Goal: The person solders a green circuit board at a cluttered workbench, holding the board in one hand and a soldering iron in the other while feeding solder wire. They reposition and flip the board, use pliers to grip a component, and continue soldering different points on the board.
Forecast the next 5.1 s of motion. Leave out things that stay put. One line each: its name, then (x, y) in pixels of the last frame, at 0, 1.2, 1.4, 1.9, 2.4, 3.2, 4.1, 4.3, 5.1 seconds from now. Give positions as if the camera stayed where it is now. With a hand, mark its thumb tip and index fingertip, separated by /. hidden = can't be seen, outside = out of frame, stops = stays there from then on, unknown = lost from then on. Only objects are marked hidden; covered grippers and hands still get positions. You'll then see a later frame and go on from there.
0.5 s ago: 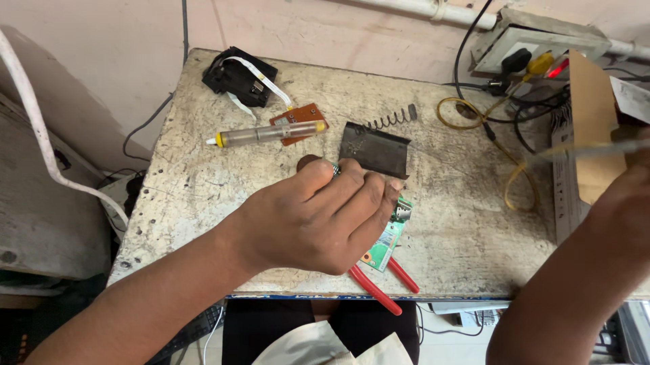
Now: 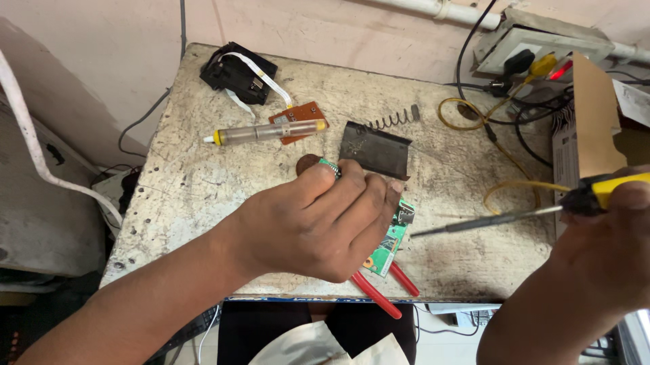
yellow-handled soldering iron: (564, 207) (558, 237) (557, 250) (555, 239) (546, 245) (549, 241) (594, 282) (635, 207) (608, 231)
right hand: (640, 202)/(620, 199) (644, 251)/(626, 249) outside/(641, 258) outside/(634, 261) (649, 273)/(627, 267) outside/(633, 272) outside outside outside/(645, 232)

